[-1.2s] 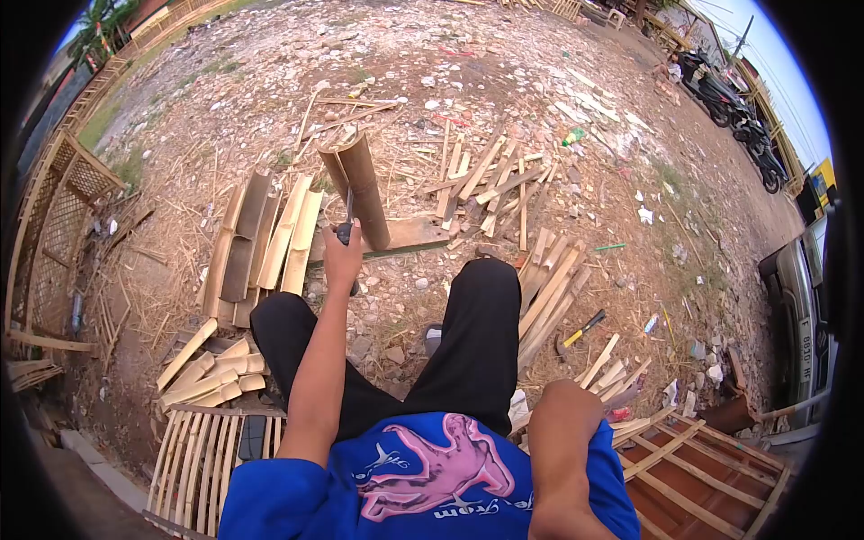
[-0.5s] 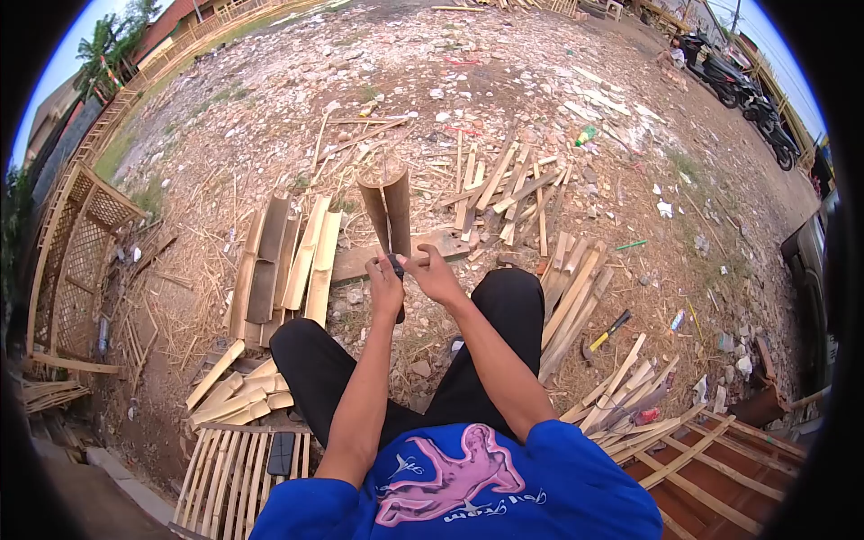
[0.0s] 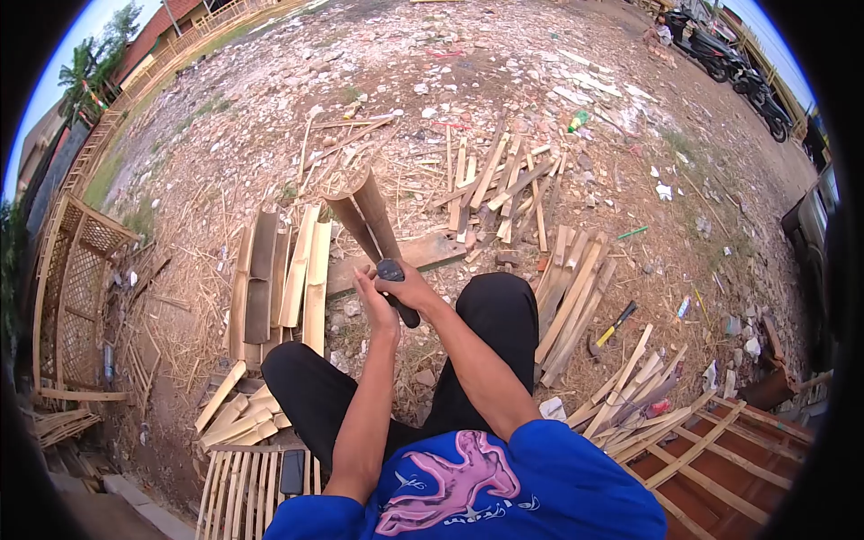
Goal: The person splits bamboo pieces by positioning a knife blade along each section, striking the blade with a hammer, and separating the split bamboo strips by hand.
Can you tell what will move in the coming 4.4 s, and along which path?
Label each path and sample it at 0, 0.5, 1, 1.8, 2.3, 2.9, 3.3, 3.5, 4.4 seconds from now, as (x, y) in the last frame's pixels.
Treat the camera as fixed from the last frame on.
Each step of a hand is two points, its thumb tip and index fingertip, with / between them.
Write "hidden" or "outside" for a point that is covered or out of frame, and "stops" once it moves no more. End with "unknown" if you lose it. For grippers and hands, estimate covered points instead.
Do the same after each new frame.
brown half-round bamboo section: (367, 223) (367, 216) (366, 220) (364, 226) (345, 199) (335, 227) (338, 238) (339, 235) (318, 166)
black-handled knife: (389, 267) (391, 258) (388, 261) (390, 263) (390, 244) (383, 261) (367, 276) (368, 275) (367, 231)
left hand: (360, 272)/(368, 265) (362, 190)/(346, 171) (361, 178)/(344, 182) (365, 182)/(348, 186) (301, 150)/(293, 137) (318, 192)/(301, 173) (327, 198)/(313, 198) (328, 192)/(313, 195) (223, 143)/(226, 127)
right hand: (373, 279)/(380, 268) (378, 274)/(383, 268) (378, 274)/(387, 263) (377, 278)/(390, 264) (373, 257)/(391, 246) (373, 276)/(386, 265) (359, 297)/(363, 282) (361, 293)/(367, 274) (350, 248)/(362, 246)

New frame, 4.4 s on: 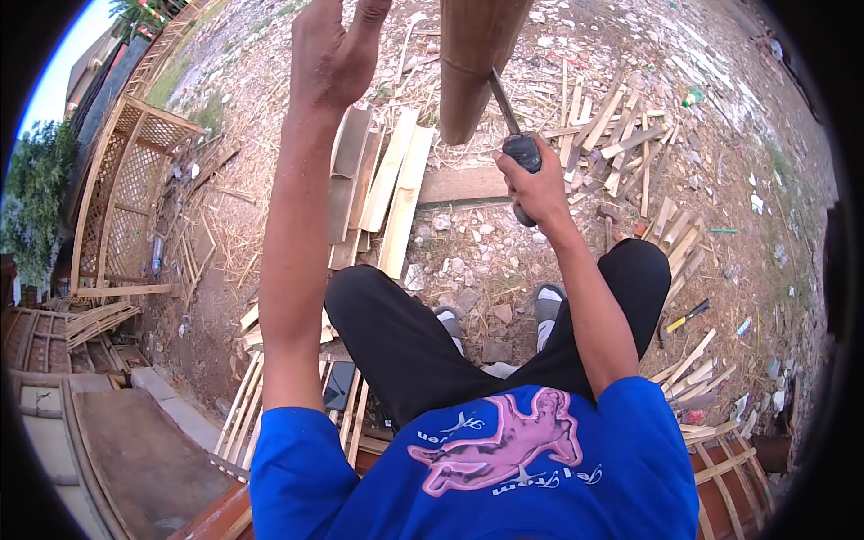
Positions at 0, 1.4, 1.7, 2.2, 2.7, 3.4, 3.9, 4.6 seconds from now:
brown half-round bamboo section: (473, 57) (470, 142) (468, 144) (482, 54) (491, 126) (479, 136) (472, 138) (464, 134)
black-handled knife: (518, 144) (495, 196) (499, 194) (527, 131) (516, 188) (515, 198) (511, 194) (532, 254)
left hand: outside (475, 96)/(444, 83) (474, 94)/(445, 82) (307, 40)/(299, 28) (397, 125)/(379, 109) (477, 92)/(457, 92) (460, 83)/(442, 79) (447, 86)/(427, 83)
right hand: (496, 158)/(507, 159) (486, 206)/(493, 198) (485, 205)/(496, 196) (505, 156)/(518, 145) (505, 210)/(517, 201) (505, 218)/(509, 205) (503, 208)/(510, 189) (525, 272)/(539, 260)

